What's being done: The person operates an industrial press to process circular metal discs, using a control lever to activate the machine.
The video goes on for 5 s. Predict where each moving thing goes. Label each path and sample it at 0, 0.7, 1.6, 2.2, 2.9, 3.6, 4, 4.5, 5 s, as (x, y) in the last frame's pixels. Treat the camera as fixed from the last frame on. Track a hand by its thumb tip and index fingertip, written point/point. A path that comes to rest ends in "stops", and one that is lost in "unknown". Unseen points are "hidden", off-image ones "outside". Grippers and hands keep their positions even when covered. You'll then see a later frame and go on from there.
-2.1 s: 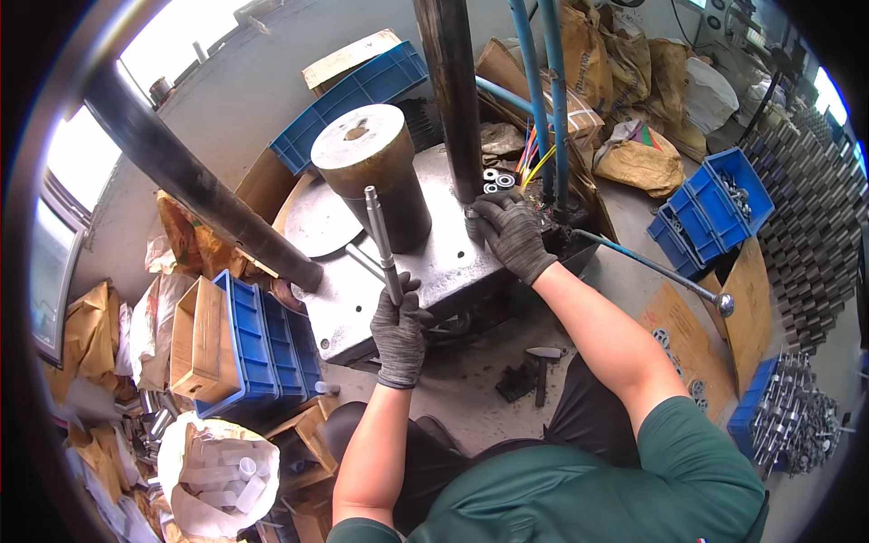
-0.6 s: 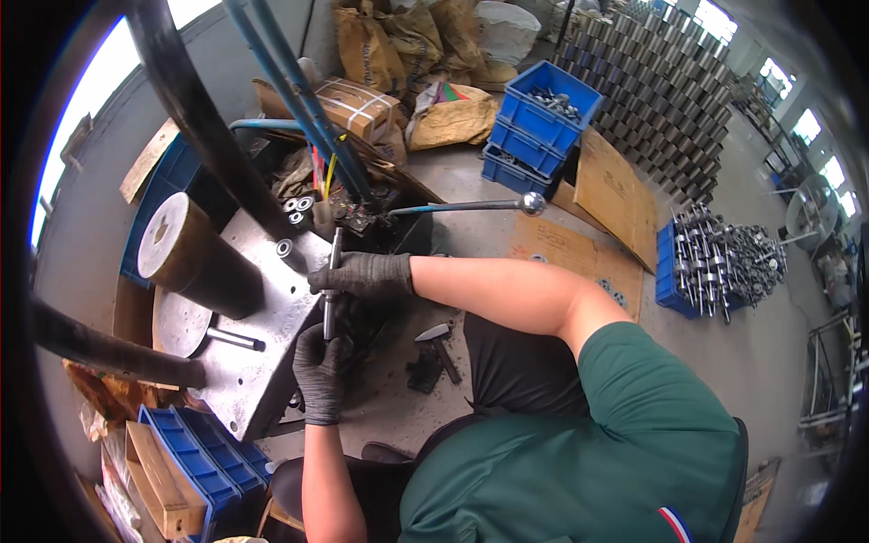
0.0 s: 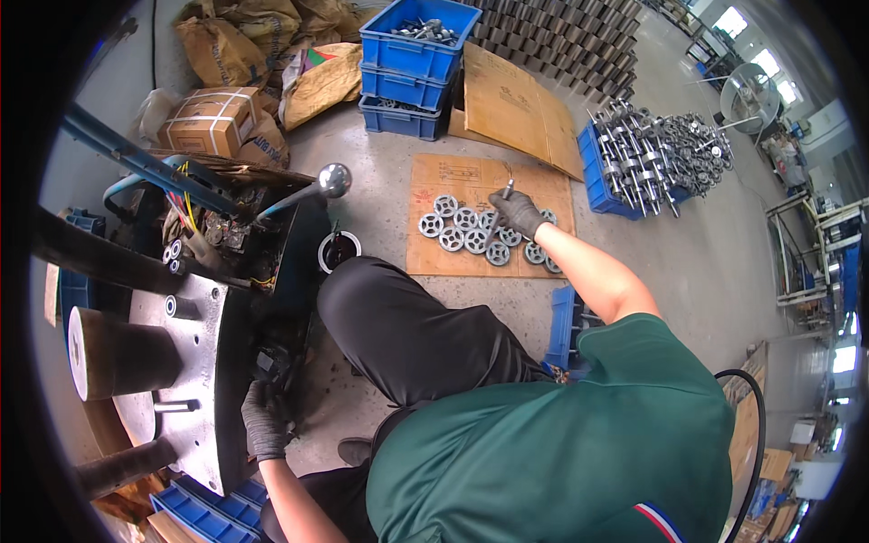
stepped steel shaft: (500, 212) (466, 212) (543, 237) (582, 256) (568, 262) (540, 281) (544, 270) (550, 240) (545, 200)
small ball bearing: hidden hidden hidden hidden hidden hidden hidden (552, 227) (556, 193)
perforated metal disc: hidden hidden (568, 243) (568, 243) (568, 243) (543, 262) (540, 260) (550, 250) (372, 349)
left hand: (272, 388)/(272, 386) (300, 397)/(296, 400) (302, 403)/(294, 398) (307, 403)/(303, 404) (314, 403)/(308, 401) (311, 416)/(306, 417) (316, 419)/(311, 421) (322, 415)/(315, 415) (314, 384)/(306, 378)
right hand: (489, 198)/(491, 206) (468, 195)/(466, 201) (557, 219)/(551, 227) (589, 244)/(585, 248) (565, 247)/(563, 254) (517, 282)/(532, 270) (522, 273)/(532, 265) (530, 270)/(531, 273) (459, 238)/(454, 229)

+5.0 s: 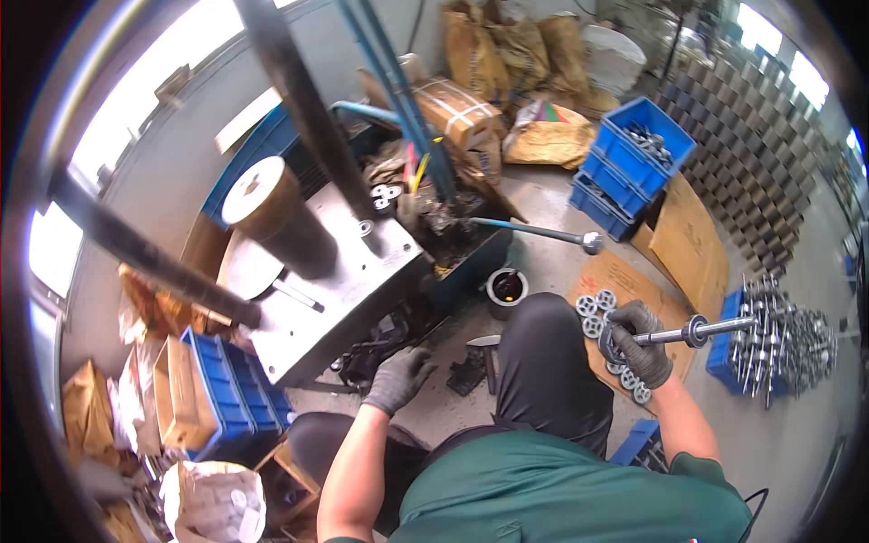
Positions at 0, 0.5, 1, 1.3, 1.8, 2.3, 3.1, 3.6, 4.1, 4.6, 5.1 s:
stepped steel shaft: (687, 333) (348, 322) (366, 326) (362, 328) (336, 317) (306, 295) (208, 127) stops
small ball bearing: (697, 331) (334, 314) (352, 318) (348, 322) (323, 310) (294, 287) (200, 116) (205, 110) (205, 109) hidden hidden
perforated metal disc: (615, 342) (330, 416) (329, 421) (326, 417) (331, 382) (334, 359) (257, 181) stops
steel sleeve tube: (297, 295) (297, 295) (297, 295) (297, 295) (300, 292) (256, 247) (184, 83) (194, 72) stops
blue control lever with ball knob: (532, 229) (532, 229) (500, 230) (500, 231) (495, 232) (496, 229) (496, 225) (502, 229) (513, 250) (496, 230) (518, 252)
left hand: (432, 366)/(427, 358) (405, 348)/(408, 342) (418, 343)/(423, 346) (416, 344)/(419, 345) (378, 327)/(391, 327) (359, 320)/(357, 315) (246, 155)/(243, 158) (252, 154)/(248, 158) (244, 150)/(243, 151) (203, 93)/(205, 95) (205, 100)/(209, 96)
right hand: (617, 329)/(617, 320) (430, 344)/(430, 320) (558, 240)/(555, 229) (547, 245)/(534, 219) (544, 241)/(534, 226) (545, 240)/(537, 231) (533, 243)/(529, 228) (549, 267)/(539, 255) (558, 304)/(563, 300) (542, 261)/(534, 247) (558, 309)/(553, 300)

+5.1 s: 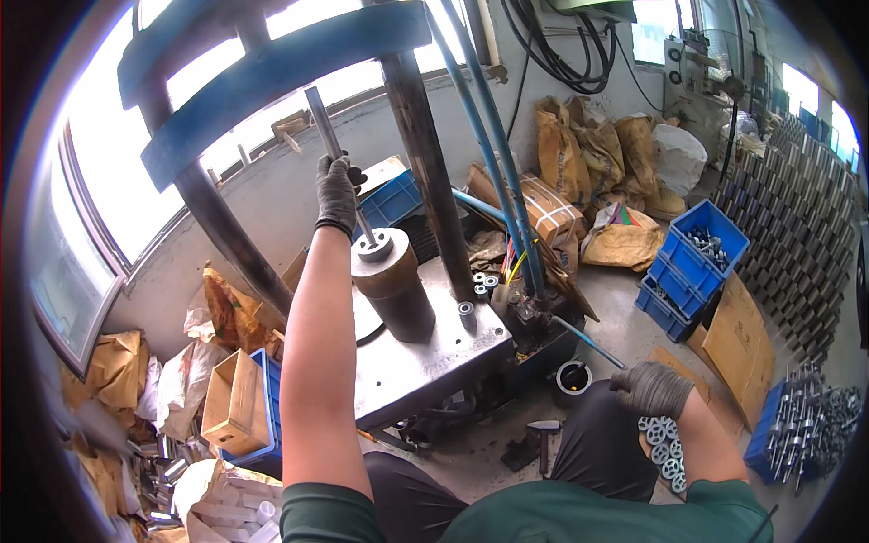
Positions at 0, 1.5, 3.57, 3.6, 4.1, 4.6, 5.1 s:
stepped steel shaft: (345, 182) (346, 186) (353, 189) (354, 190) (362, 194) (368, 200) (370, 189)
small ball bearing: hidden (339, 171) (348, 177) (350, 177) (355, 176) (360, 175) (366, 174)
perforated metal disc: (375, 246) (374, 245) (381, 241) (382, 240) (386, 238) (388, 236) (393, 232)
steel sleeve tube: (324, 121) (321, 131) (339, 153) (342, 158) hidden hidden hidden
blue control lever with ball knob: (593, 345) (596, 350) (579, 307) (579, 316) (580, 340) (577, 339) (585, 342)
left hand: (343, 158)/(346, 155) (336, 168)/(343, 166) (359, 207)/(370, 215) (360, 206)/(370, 215) (363, 203)/(370, 210) (365, 208)/(375, 214) (373, 208)/(378, 208)
right hand: (621, 393)/(617, 386) (628, 410)/(629, 405) (608, 281)/(601, 269) (617, 305)/(608, 292) (633, 385)/(625, 381) (633, 378)/(623, 371) (639, 392)/(629, 387)

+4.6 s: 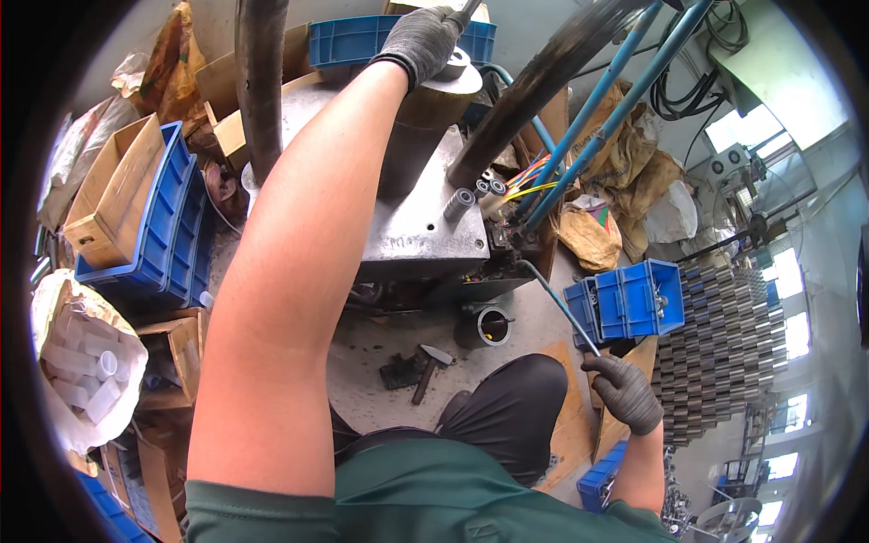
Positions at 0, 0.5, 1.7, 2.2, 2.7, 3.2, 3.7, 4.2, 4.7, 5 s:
stepped steel shaft: (467, 12) (474, 6) (468, 5) (463, 8) (459, 5) (458, 6) (460, 4) (448, 2) (492, 2) (492, 2)
small ball bearing: outside outside (470, 1) (463, 8) (457, 6) (456, 7) (458, 5) (445, 3) (489, 2) (489, 2)
perforated metal disc: (451, 62) (455, 64) (434, 64) (427, 64) (421, 63) (419, 62) (418, 61) (408, 57) (434, 56) (434, 56)
blue control lever with ball knob: (563, 308) (564, 314) (567, 313) (568, 316) (573, 307) (608, 281) (608, 247) (609, 248) (614, 253) (619, 255)
left hand: (460, 16)/(456, 31) (463, 25)/(459, 29) (450, 2)/(455, 22) (445, 0)/(445, 27) outside/(441, 25) outside/(437, 25) outside/(441, 17) outside/(422, 2) (462, 189)/(483, 176) (446, 203)/(449, 194)
right hand: (599, 380)/(589, 366) (590, 393)/(579, 382) (590, 380)/(587, 372) (588, 383)/(581, 367) (599, 370)/(591, 354) (666, 264)/(671, 260) (660, 171)/(657, 185) (661, 183)/(654, 179) (664, 185)/(656, 186) (662, 192)/(656, 199)

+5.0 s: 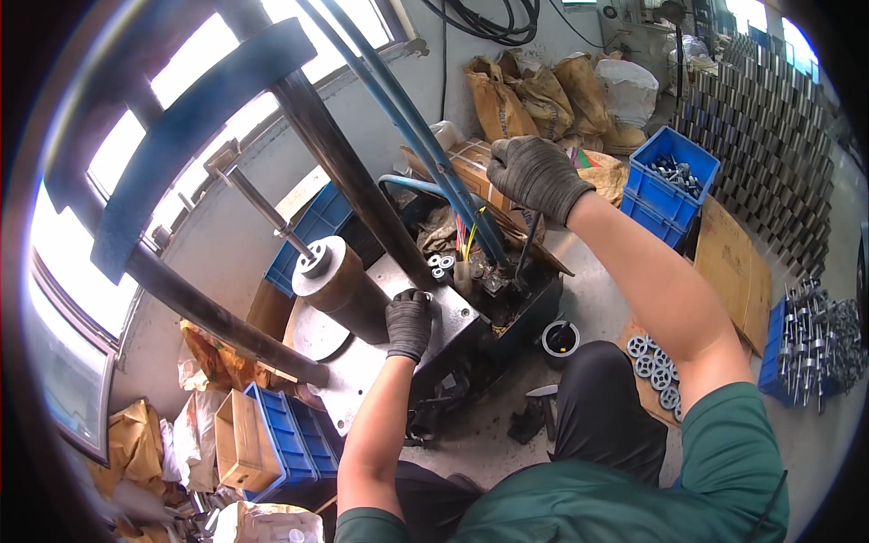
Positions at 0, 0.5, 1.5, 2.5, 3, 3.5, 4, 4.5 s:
stepped steel shaft: (281, 228) (281, 228) (282, 225) (252, 236) (269, 218) (280, 214) stops
small ball bearing: (281, 229) (281, 229) hidden (243, 232) hidden hidden hidden hidden
perforated metal disc: (314, 259) (314, 259) (316, 259) (296, 237) (303, 232) (307, 229) stops
steel sleeve tube: (254, 197) (254, 197) (257, 191) (191, 230) (215, 187) (226, 171) (245, 151) (239, 158)
blue control lever with ball knob: (531, 233) (575, 288) (575, 288) (575, 288) (552, 286) (520, 239) (533, 279) (540, 290)
small ball bearing: (425, 297) (454, 352) (455, 367) (369, 295) (328, 257) stops
left hand: (426, 306)/(423, 298) (449, 349)/(445, 338) (275, 213)/(288, 217) (230, 232)/(256, 224) (249, 203)/(275, 208) (256, 193)/(278, 202) (264, 175)/(286, 189) (261, 177)/(284, 191)
right hand: (493, 162)/(504, 165) (515, 370)/(501, 348) (459, 377)/(455, 367) (381, 300)/(379, 294) (590, 305)/(594, 293) (453, 183)/(464, 143) (557, 274)/(557, 252) (585, 333)/(576, 316)

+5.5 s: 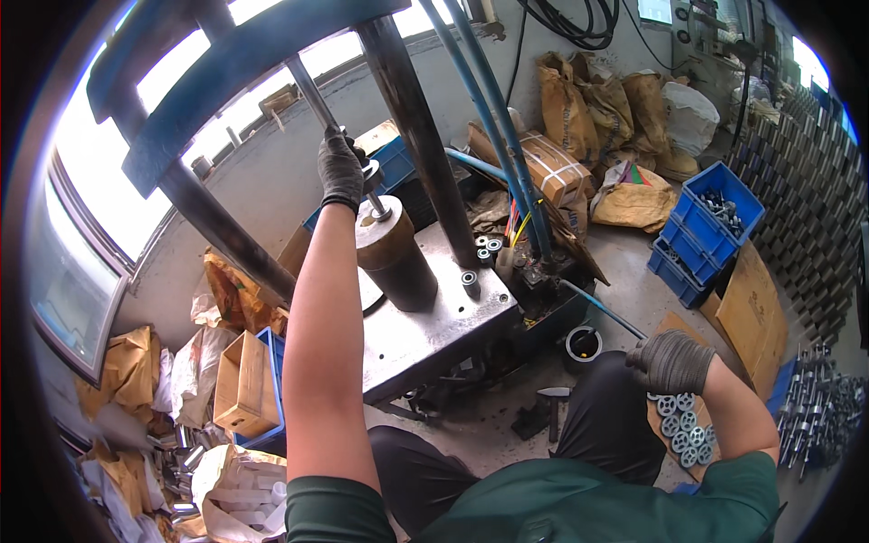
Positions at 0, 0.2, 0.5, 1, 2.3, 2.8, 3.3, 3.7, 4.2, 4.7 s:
stepped steel shaft: (352, 153) (353, 154) (354, 154) (352, 156) (352, 157) (353, 157) (353, 158) (354, 158) (353, 160) (437, 350)
perforated metal disc: (367, 176) (368, 177) (368, 177) (367, 178) (366, 179) (367, 179) (367, 180) (367, 181) (368, 182) (460, 363)
steel sleeve tube: (312, 94) (314, 94) (314, 95) (312, 97) (309, 97) (309, 96) (309, 97) (310, 97) (308, 105) (377, 313)
blue control lever with ball knob: (607, 311) (604, 305) (604, 302) (580, 249) (605, 309) (604, 305) (604, 307) (598, 287) (576, 233) (586, 243)
small ball bearing: (383, 214) (383, 215) (383, 215) (384, 214) (383, 214) (383, 214) (383, 214) (383, 214) (382, 213) (503, 390)
left hand: (329, 123)/(348, 139) (330, 124)/(348, 141) (330, 125)/(349, 141) (329, 124)/(348, 142) (328, 127)/(348, 144) (327, 127)/(348, 144) (329, 129)/(349, 145) (329, 128)/(350, 143) (331, 134)/(351, 151) (392, 330)/(420, 332)
right hand: (642, 376)/(639, 367) (639, 360)/(633, 349) (638, 352)/(632, 341) (578, 168)/(576, 159) (634, 366)/(630, 354) (633, 362)/(628, 353) (635, 363)/(630, 354) (632, 288)/(629, 276) (561, 152)/(563, 147) (584, 171)/(582, 170)

